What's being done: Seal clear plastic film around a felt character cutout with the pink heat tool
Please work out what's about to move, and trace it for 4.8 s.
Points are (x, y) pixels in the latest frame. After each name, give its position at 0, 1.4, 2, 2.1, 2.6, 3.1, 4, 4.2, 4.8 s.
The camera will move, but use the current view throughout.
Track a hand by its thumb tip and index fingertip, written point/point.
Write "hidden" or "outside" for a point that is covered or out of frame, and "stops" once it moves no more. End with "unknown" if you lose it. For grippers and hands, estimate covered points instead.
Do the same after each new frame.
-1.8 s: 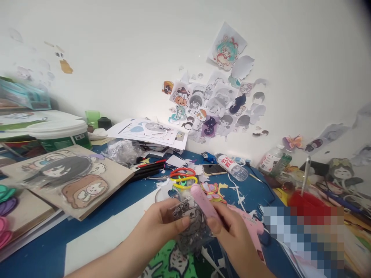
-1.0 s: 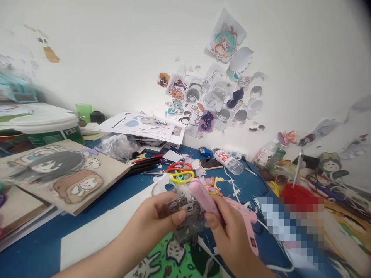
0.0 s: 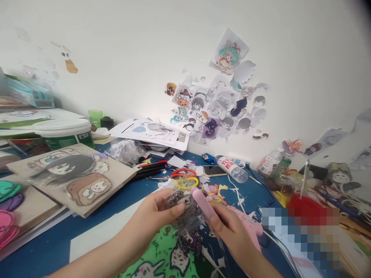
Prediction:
pink heat sealing tool: (208, 211) (216, 202) (213, 201) (213, 202) (210, 205) (212, 209) (212, 210) (215, 217) (217, 206)
gray felt character cutout in clear plastic film: (184, 208) (193, 195) (195, 196) (194, 197) (189, 201) (188, 203) (189, 205) (189, 207) (185, 199)
left hand: (190, 203)/(194, 195) (190, 205)/(184, 208) (192, 207)/(194, 210) (192, 209)/(194, 210) (188, 199)/(189, 191) (190, 206)/(190, 203) (193, 209)/(190, 206) (192, 212)/(190, 208) (187, 200)/(188, 193)
right hand: (209, 213)/(203, 221) (214, 202)/(212, 212) (212, 201)/(214, 217) (212, 202)/(214, 218) (210, 205)/(210, 220) (212, 206)/(208, 219) (209, 210)/(210, 226) (212, 211)/(211, 226) (211, 214)/(215, 194)

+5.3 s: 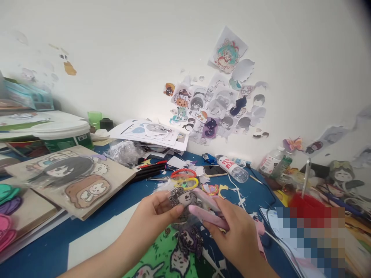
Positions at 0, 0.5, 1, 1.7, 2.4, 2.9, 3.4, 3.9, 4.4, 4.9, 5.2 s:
pink heat sealing tool: (211, 214) (213, 211) (214, 210) (216, 226) (215, 237) (213, 234) (213, 218) (205, 220) (207, 222) stops
gray felt character cutout in clear plastic film: (184, 201) (183, 201) (185, 211) (187, 226) (184, 228) (188, 227) (186, 208) (182, 204) (182, 203) (180, 203) (178, 198)
left hand: (187, 205)/(186, 205) (185, 204)/(182, 206) (167, 208)/(180, 202) (173, 218)/(186, 207) (168, 219)/(182, 213) (169, 221)/(193, 217) (168, 205)/(189, 200) (190, 226)/(173, 175) (185, 214)/(171, 171) (184, 213)/(166, 170) (186, 207)/(160, 170)
right hand: (208, 220)/(215, 200) (209, 216)/(216, 200) (216, 204)/(211, 223) (217, 222)/(204, 243) (223, 235)/(201, 252) (219, 243)/(201, 247) (210, 216)/(203, 220) (201, 221)/(200, 222) (202, 219)/(201, 222) (202, 217)/(198, 223) (203, 217)/(197, 221)

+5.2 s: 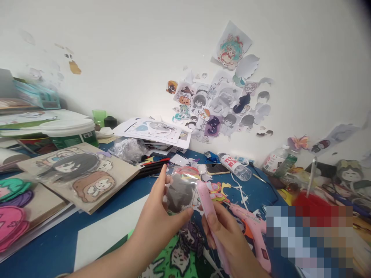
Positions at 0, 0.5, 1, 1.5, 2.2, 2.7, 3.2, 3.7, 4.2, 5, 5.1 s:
pink heat sealing tool: (211, 215) (210, 214) (217, 213) (217, 211) (217, 210) (214, 210) (215, 211) (205, 212) (204, 210) (209, 205) (211, 204)
gray felt character cutout in clear plastic film: (181, 194) (182, 194) (188, 200) (189, 201) (186, 201) (189, 204) (186, 198) (181, 193) (181, 196) (185, 191) (187, 190)
left hand: (189, 202)/(163, 167) (190, 205)/(165, 168) (197, 216)/(176, 173) (199, 220)/(180, 172) (196, 216)/(177, 172) (195, 219)/(185, 177) (196, 214)/(176, 169) (190, 206)/(169, 167) (190, 204)/(166, 167) (193, 209)/(164, 166) (193, 205)/(168, 168)
right hand: (205, 213)/(200, 216) (206, 212)/(203, 213) (214, 206)/(207, 215) (214, 207)/(208, 213) (213, 201)/(208, 210) (213, 213)/(204, 210) (210, 207)/(205, 212) (201, 217)/(195, 211) (199, 214)/(197, 215) (204, 210)/(200, 212) (205, 209)/(202, 212)

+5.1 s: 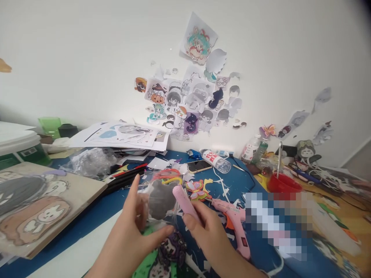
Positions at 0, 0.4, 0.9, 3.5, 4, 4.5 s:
pink heat sealing tool: (188, 209) (186, 210) (196, 209) hidden hidden (199, 210)
gray felt character cutout in clear plastic film: (161, 199) (159, 206) (160, 212) (165, 221) (166, 216) (166, 216)
left hand: (168, 216)/(138, 178) (167, 221)/(172, 219) (168, 231)/(178, 227) (172, 241)/(180, 246) (172, 233)/(180, 234) (173, 234)/(182, 228)
right hand: (182, 217)/(180, 219) (184, 215)/(182, 225) (196, 204)/(182, 206) unknown

